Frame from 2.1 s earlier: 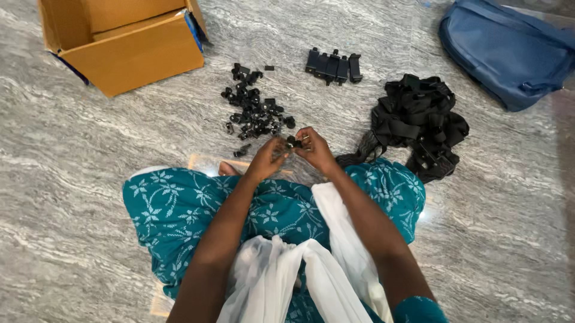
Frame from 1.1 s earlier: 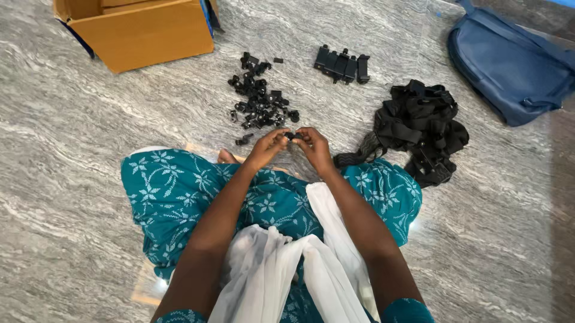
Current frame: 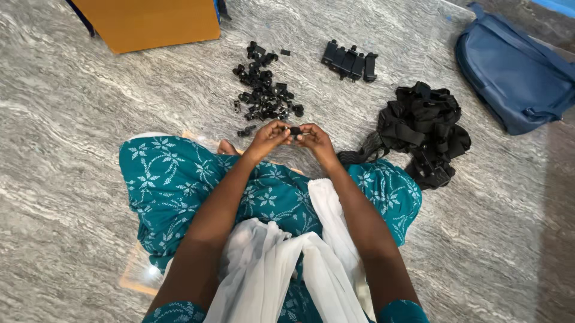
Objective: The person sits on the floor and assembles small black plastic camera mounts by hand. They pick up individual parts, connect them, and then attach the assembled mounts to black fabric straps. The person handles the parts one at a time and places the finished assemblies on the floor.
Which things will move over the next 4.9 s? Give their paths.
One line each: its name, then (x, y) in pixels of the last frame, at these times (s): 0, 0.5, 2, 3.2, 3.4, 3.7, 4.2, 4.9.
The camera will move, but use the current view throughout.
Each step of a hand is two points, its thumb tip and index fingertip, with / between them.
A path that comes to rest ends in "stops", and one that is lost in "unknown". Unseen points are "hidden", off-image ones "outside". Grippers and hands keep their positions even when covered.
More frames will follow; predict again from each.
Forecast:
small black plastic mount: (295, 131) (312, 125) (286, 140) (275, 130) stops
black plastic mount bracket: (298, 110) (298, 110) (298, 110) (298, 110) (298, 110) (299, 117) (292, 126) (289, 126)
left hand: (286, 132)/(290, 128) (269, 118)/(275, 115) (288, 147)/(288, 136) (266, 133)/(264, 121) (266, 137)/(267, 123) (266, 135)/(267, 127) (284, 129)/(285, 118) (279, 123)/(283, 121)
right hand: (299, 136)/(299, 129) (318, 124)/(315, 121) (295, 149)/(292, 138) (295, 136)/(298, 119) (293, 133)/(296, 105) (293, 135)/(295, 117) (295, 131)/(293, 122) (294, 138)/(294, 121)

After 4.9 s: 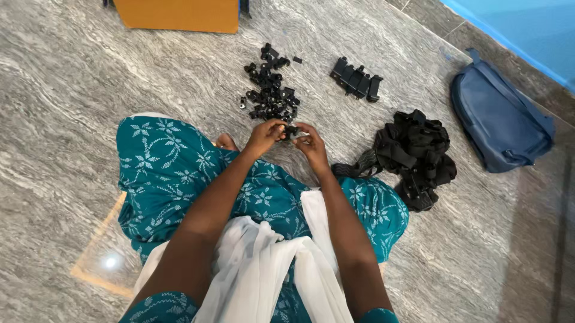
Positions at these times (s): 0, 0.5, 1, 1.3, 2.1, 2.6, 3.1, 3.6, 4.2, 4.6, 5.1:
black plastic mount bracket: (290, 131) (285, 124) (283, 120) (286, 122) (288, 118) (281, 119) (280, 120) (268, 126) (272, 129) (276, 130) (286, 126)
small round black knob: hidden hidden hidden (291, 142) (292, 137) (298, 137) stops
left hand: (283, 127)/(286, 125) (279, 121)/(285, 119) (276, 117)/(283, 116) (282, 121)/(285, 115) (281, 120)/(285, 117) (278, 123)/(277, 115) (280, 126)/(279, 117) (262, 126)/(265, 118) (263, 144)/(262, 130) (269, 135)/(273, 127) (280, 128)/(283, 122)
right hand: (296, 144)/(298, 127) (288, 151)/(283, 141) (274, 170)/(269, 165) (286, 152)/(291, 139) (294, 141)/(295, 132) (304, 135)/(301, 135) (311, 133)/(305, 136) (307, 137)/(309, 140) (305, 137)/(308, 139) (305, 138)/(308, 140) (307, 135)/(308, 133)

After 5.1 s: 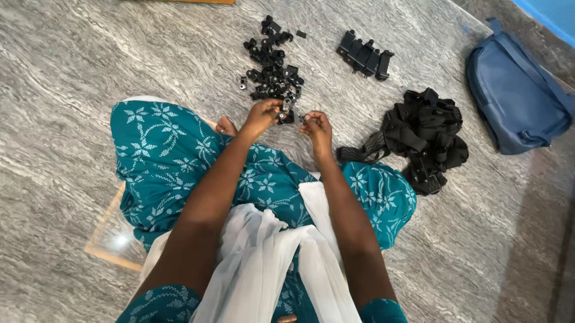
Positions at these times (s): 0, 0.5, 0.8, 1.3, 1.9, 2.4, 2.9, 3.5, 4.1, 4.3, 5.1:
black plastic mount bracket: (285, 107) (288, 111) (293, 115) (296, 117) (299, 121) (295, 114) (295, 113) (287, 105) (292, 104) (296, 106) (299, 111)
small round black knob: (303, 118) (302, 114) (303, 113) (303, 114) (304, 118) hidden hidden (318, 123) (304, 118) stops
left hand: (279, 108)/(282, 102) (283, 113)/(287, 107) (288, 119)/(290, 111) (290, 124)/(292, 115) (290, 124)/(294, 117) (289, 117)/(293, 110) (289, 117)/(293, 110) (285, 110)/(285, 101) (288, 113)/(290, 102) (291, 114)/(291, 107) (295, 122)/(289, 115)
right hand: (308, 118)/(309, 115) (308, 117)/(309, 111) (309, 118)/(311, 111) (308, 117)/(308, 114) (313, 114)/(303, 129) (308, 119)/(304, 124) (308, 120)/(305, 123) (319, 129)/(322, 112) (309, 123)/(309, 115) (314, 119)/(310, 113) (305, 124)/(310, 119)

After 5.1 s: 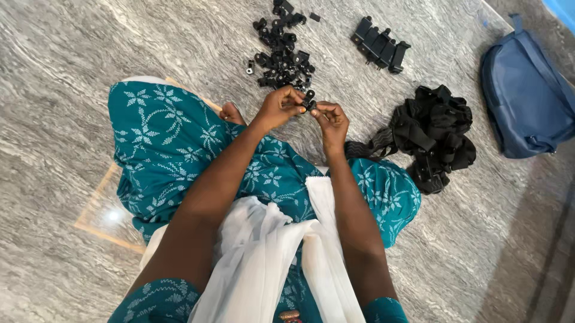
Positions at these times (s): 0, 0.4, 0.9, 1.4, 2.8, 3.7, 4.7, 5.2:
black plastic mount bracket: (308, 99) (307, 101) (308, 105) (311, 115) (305, 113) (303, 107) (316, 118) (310, 119)
small round black knob: (312, 105) (311, 106) (311, 110) (313, 118) (307, 114) hidden hidden hidden
left hand: (302, 110)/(297, 103) (302, 111)/(297, 105) (301, 113)/(298, 108) (301, 116)/(299, 113) (300, 111)/(302, 108) (290, 71)/(291, 62) (302, 41)/(312, 29) (331, 52)/(336, 44)
right hand: (313, 113)/(319, 109) (312, 115)/(318, 110) (316, 115)/(318, 110) (320, 116)/(318, 119) (308, 121)/(311, 121) (310, 110)/(318, 96) (322, 106)/(327, 97) (319, 107)/(324, 100)

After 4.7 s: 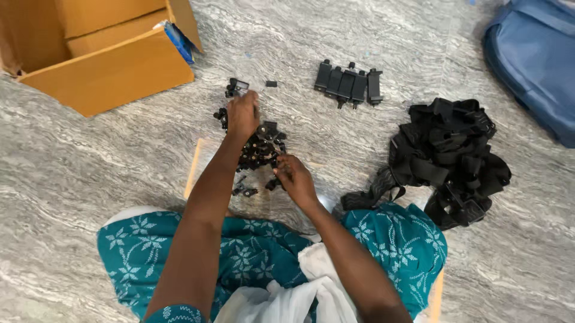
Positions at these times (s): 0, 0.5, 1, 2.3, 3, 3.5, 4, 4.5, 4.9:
black plastic mount bracket: (274, 182) (272, 183) (269, 187) (265, 176) stops
left hand: (254, 112)/(257, 100) (261, 122)/(263, 113) (252, 171)/(256, 169) (222, 154)/(216, 144) (220, 149)/(222, 133) (214, 142)/(209, 130) (223, 151)/(225, 137) (231, 158)/(230, 141) (227, 156)/(225, 135)
right hand: (275, 170)/(279, 158) (275, 170)/(279, 161) (272, 188)/(274, 174) (269, 194)/(267, 188) (267, 196)/(266, 191) (268, 195)/(267, 192) (263, 202)/(257, 187) (264, 204)/(261, 198) (265, 200)/(265, 195)

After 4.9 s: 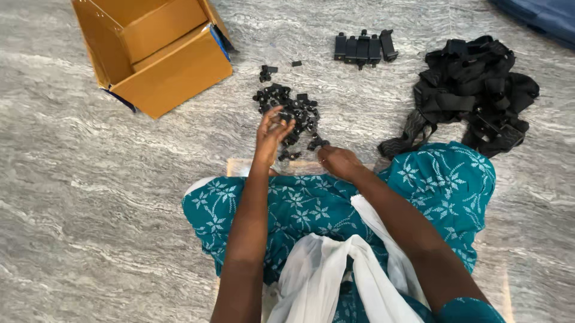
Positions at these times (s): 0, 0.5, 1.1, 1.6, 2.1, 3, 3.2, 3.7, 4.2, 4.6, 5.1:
black plastic mount bracket: (317, 143) (313, 144) (313, 146) (314, 144) (315, 143) (308, 144) (307, 144) (307, 144) (300, 138) stops
left hand: (285, 123)/(280, 106) (257, 123)/(257, 124) (278, 136)/(273, 134) (294, 144)/(295, 140) (295, 137)/(298, 134) (279, 130)/(277, 117) (281, 121)/(287, 100) (290, 115)/(289, 105) (296, 144)/(294, 130) (292, 139)/(288, 129) (291, 138)/(288, 132)
right hand: (324, 162)/(323, 158) (322, 159)/(319, 152) (322, 158)/(318, 151) (323, 150)/(323, 132) (325, 135)/(322, 144) (316, 150)/(317, 136) (313, 151)/(315, 136) (311, 141)/(309, 132) (301, 148)/(305, 137) (305, 143)/(304, 143) (308, 145)/(307, 140)

